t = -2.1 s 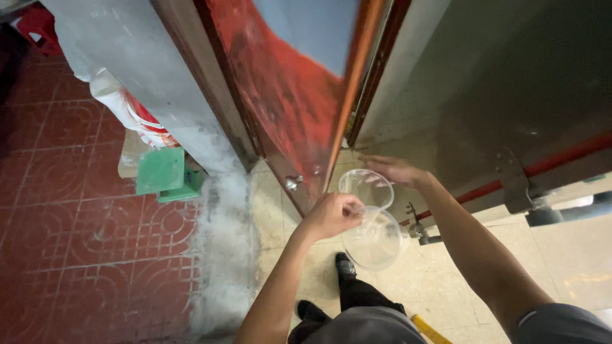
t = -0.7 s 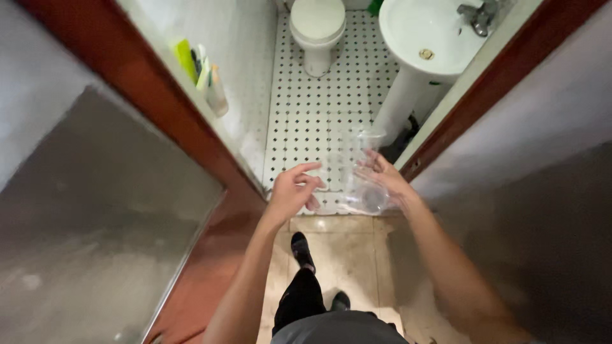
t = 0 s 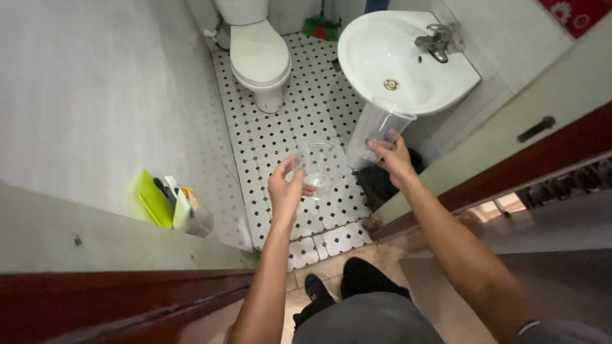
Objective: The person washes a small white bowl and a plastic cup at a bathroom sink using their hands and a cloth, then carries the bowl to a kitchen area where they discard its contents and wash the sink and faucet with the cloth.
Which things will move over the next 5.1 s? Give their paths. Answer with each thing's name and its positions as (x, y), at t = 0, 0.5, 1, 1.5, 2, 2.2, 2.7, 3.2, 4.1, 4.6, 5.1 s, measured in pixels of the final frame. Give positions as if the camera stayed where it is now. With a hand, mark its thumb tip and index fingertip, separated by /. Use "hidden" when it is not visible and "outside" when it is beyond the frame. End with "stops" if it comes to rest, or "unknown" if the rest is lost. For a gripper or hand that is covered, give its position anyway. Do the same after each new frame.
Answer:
clear plastic cup: (318, 170) (320, 117) (338, 32) (360, 11) (386, 12) (395, 29) (401, 53) (410, 55) (417, 59) (462, 38) (462, 46)
clear plastic cup: (377, 134) (385, 65) (413, 9) (416, 15) (419, 10) stops
left hand: (300, 170)/(296, 156) (301, 108)/(298, 100) (328, 11)/(325, 9) outside outside (387, 5)/(392, 5) (395, 31)/(403, 28) (409, 38)/(420, 42) (405, 21)/(410, 39) (410, 33)/(414, 47) (403, 31)/(413, 39)
right hand: (371, 144)/(391, 132) (364, 67)/(391, 67) (394, 2)/(416, 5) (402, 5)/(431, 9) (406, 18)/(407, 22) (432, 5)/(426, 7) (433, 5)/(427, 3) (416, 24)/(413, 26) (424, 41)/(424, 49) (469, 17)/(464, 27) (413, 45)/(410, 42)

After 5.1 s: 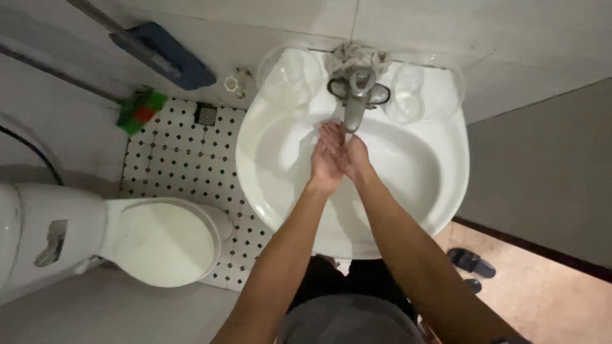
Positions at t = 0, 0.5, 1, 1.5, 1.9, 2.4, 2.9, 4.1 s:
clear plastic cup: (424, 92) (424, 92) (424, 92) (424, 92) (424, 92) (424, 92) (424, 92) (324, 155)
left hand: (319, 137)/(335, 124) (331, 138)/(339, 131) (341, 137)/(341, 136) (350, 171)/(360, 154) (345, 150)/(342, 142) (337, 133)/(350, 136) (354, 135)/(357, 147) (305, 163)/(317, 170)
right hand: (344, 128)/(330, 125) (330, 157)/(334, 146) (319, 166)/(333, 148) (344, 131)/(347, 136) (352, 165)/(351, 155) (345, 137)/(338, 142) (414, 138)/(456, 114) (339, 184)/(342, 183)

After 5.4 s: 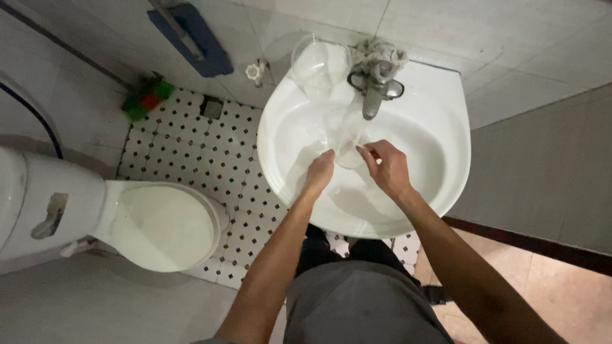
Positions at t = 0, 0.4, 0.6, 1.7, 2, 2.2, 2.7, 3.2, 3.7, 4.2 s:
clear plastic cup: (348, 137) (344, 136) (341, 141) (389, 157) (437, 105) (431, 90) (437, 86) stops
clear plastic cup: (318, 67) (318, 67) (318, 67) (318, 67) (318, 67) (318, 67) (315, 101) (342, 144) stops
left hand: (330, 154)/(332, 156) (324, 151)/(320, 147) (321, 150)/(326, 151) (367, 138)/(363, 149) (348, 132)/(343, 125) (335, 111)/(297, 91) (332, 125)/(318, 124) (352, 164)/(345, 141) (333, 155)/(329, 148) (337, 154)/(335, 151)
right hand: (358, 155)/(363, 153) (358, 151)/(362, 150) (359, 157)/(361, 157) (417, 135)/(406, 146) (460, 113)/(456, 120) (434, 108)/(438, 105) (435, 124)/(453, 99) (359, 163)/(364, 152) (365, 157)/(378, 154) (360, 162)/(374, 157)

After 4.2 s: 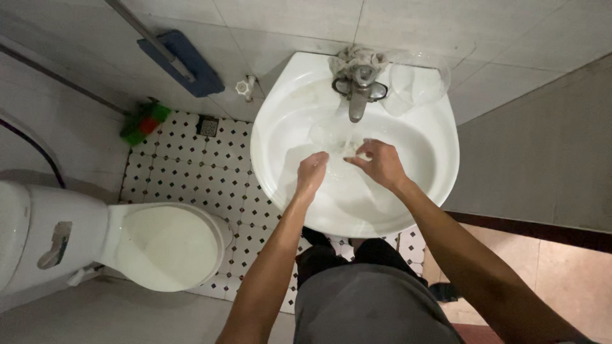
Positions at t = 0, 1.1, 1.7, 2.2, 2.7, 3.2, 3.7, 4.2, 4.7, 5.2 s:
clear plastic cup: (335, 145) (350, 150) (346, 146) (336, 141) (348, 143) (343, 137) (343, 151) (301, 126) (307, 130) (293, 136)
left hand: (326, 156)/(325, 154) (346, 142)/(335, 147) (333, 127)/(343, 133) (319, 126)/(341, 128) (341, 122)/(351, 123) (321, 142)/(350, 138) (319, 144)/(318, 150) (315, 131)/(284, 105) (317, 145)/(291, 115) (307, 151)/(275, 120)
right hand: (348, 162)/(361, 155) (331, 150)/(327, 143) (338, 139)/(328, 138) (335, 152)/(331, 142) (340, 153)/(339, 134) (344, 147)/(340, 134) (368, 156)/(365, 151) (372, 116)/(375, 91) (364, 122)/(358, 94) (351, 162)/(350, 154)

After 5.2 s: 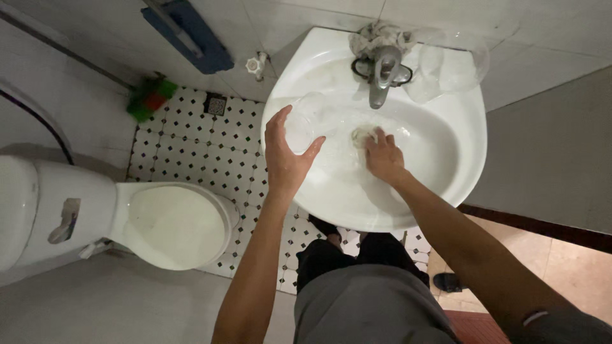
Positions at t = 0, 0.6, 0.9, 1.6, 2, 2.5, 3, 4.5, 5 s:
clear plastic cup: (446, 67) (446, 67) (446, 67) (446, 92) (444, 153) outside outside outside outside
clear plastic cup: (308, 124) (311, 127) (328, 124) (337, 149) (366, 150) (578, 307) outside outside outside
left hand: (323, 142)/(289, 107) (328, 144)/(297, 111) (337, 145)/(318, 105) (347, 169)/(330, 127) (356, 159)/(323, 126) (570, 281)/(545, 272) outside outside outside
right hand: (366, 152)/(365, 143) (369, 149)/(371, 141) (372, 152)/(362, 147) (443, 126)/(453, 117) (491, 188)/(466, 190) outside outside outside outside

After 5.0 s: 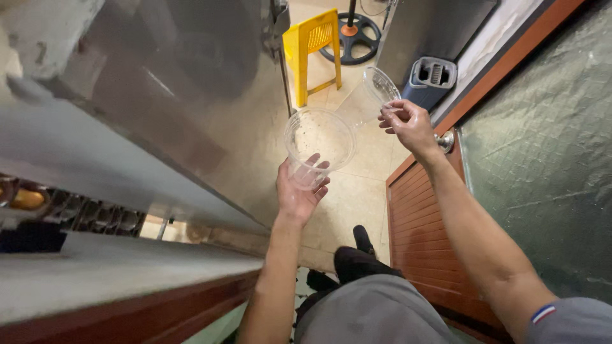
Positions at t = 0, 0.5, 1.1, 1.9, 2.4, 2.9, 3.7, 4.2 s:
clear plastic cup: (370, 97) (404, 81) outside outside outside outside outside outside
clear plastic cup: (318, 148) (344, 122) (385, 38) (436, 2) outside outside outside outside
left hand: (287, 159)/(318, 155) (317, 132)/(345, 132) (359, 46)/(383, 49) (410, 13)/(435, 16) outside outside outside outside
right hand: (384, 110)/(383, 107) (415, 97)/(414, 94) outside outside outside outside outside outside

